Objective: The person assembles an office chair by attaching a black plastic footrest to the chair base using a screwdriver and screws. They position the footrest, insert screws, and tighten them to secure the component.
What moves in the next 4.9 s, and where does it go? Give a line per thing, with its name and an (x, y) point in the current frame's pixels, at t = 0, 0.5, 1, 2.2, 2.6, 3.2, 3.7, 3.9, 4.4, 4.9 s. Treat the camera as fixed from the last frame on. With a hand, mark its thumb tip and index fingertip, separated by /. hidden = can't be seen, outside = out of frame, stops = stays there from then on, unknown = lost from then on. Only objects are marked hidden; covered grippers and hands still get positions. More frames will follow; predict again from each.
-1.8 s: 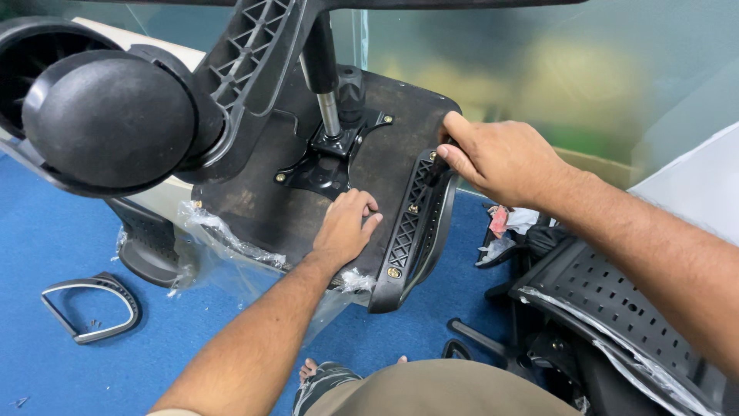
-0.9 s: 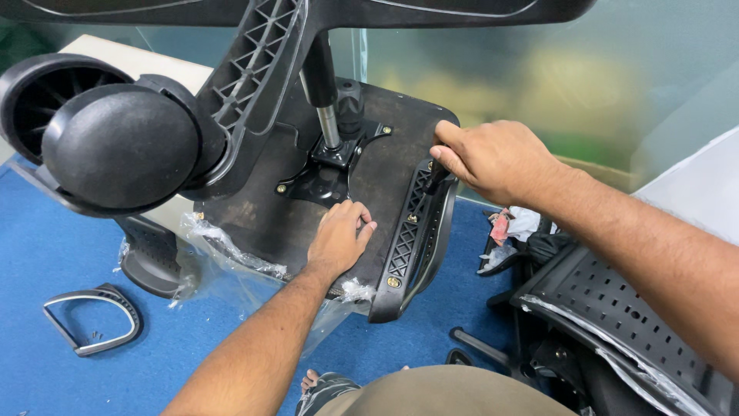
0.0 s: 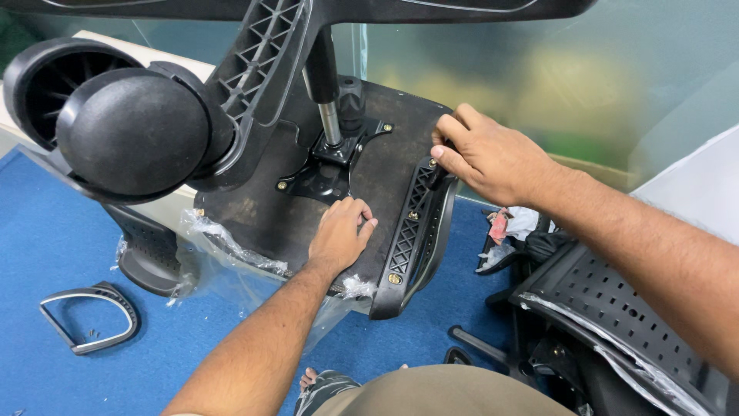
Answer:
right hand: (436, 151)/(443, 143) (442, 155)/(446, 135) (435, 152)/(446, 146) (441, 155)/(445, 148) (442, 150)/(448, 140) (427, 151)/(440, 144) (432, 153)/(440, 142) (443, 152)/(456, 145) (441, 157)/(454, 145) (445, 158)/(461, 151)

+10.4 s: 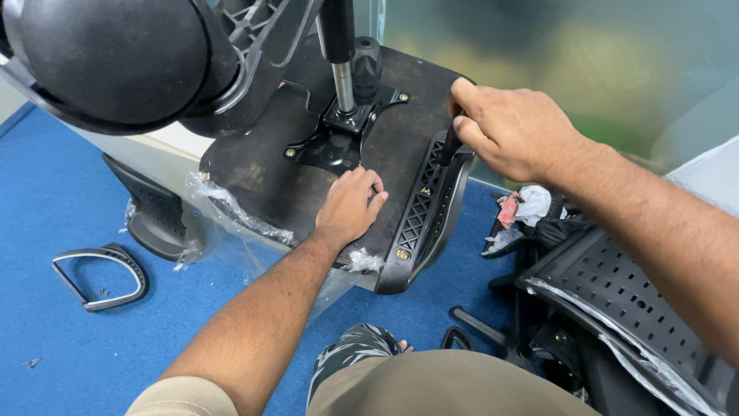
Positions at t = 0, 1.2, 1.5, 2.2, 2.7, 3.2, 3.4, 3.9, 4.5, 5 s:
black-handled screwdriver: (451, 139) (457, 122) (458, 115) (438, 119) (449, 114) (437, 115) (441, 115) (455, 114) (455, 121) (445, 119)
left hand: (385, 198)/(378, 194) (444, 102)/(452, 88) (483, 107)/(477, 91) (467, 96)/(477, 89) (479, 104)/(476, 92) (467, 94)/(470, 80) (469, 99)/(463, 89) (489, 92)/(488, 79) (483, 113)/(477, 100) (471, 106)/(477, 88)
right hand: (461, 124)/(468, 115) (441, 125)/(467, 114) (443, 145)/(459, 134) (427, 231)/(440, 178) (422, 229)/(439, 176) (423, 232)/(435, 172) (426, 230)/(437, 171) stops

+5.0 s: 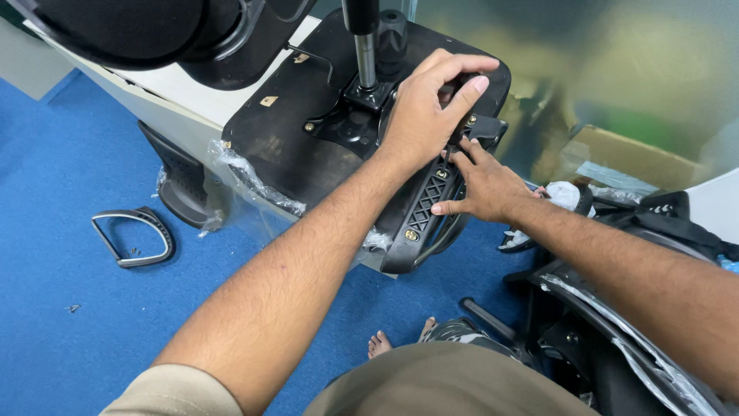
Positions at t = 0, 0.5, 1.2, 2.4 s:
left hand: (482, 86)/(491, 67) (484, 86)/(483, 73) (482, 81)/(489, 71) (496, 96)/(494, 76)

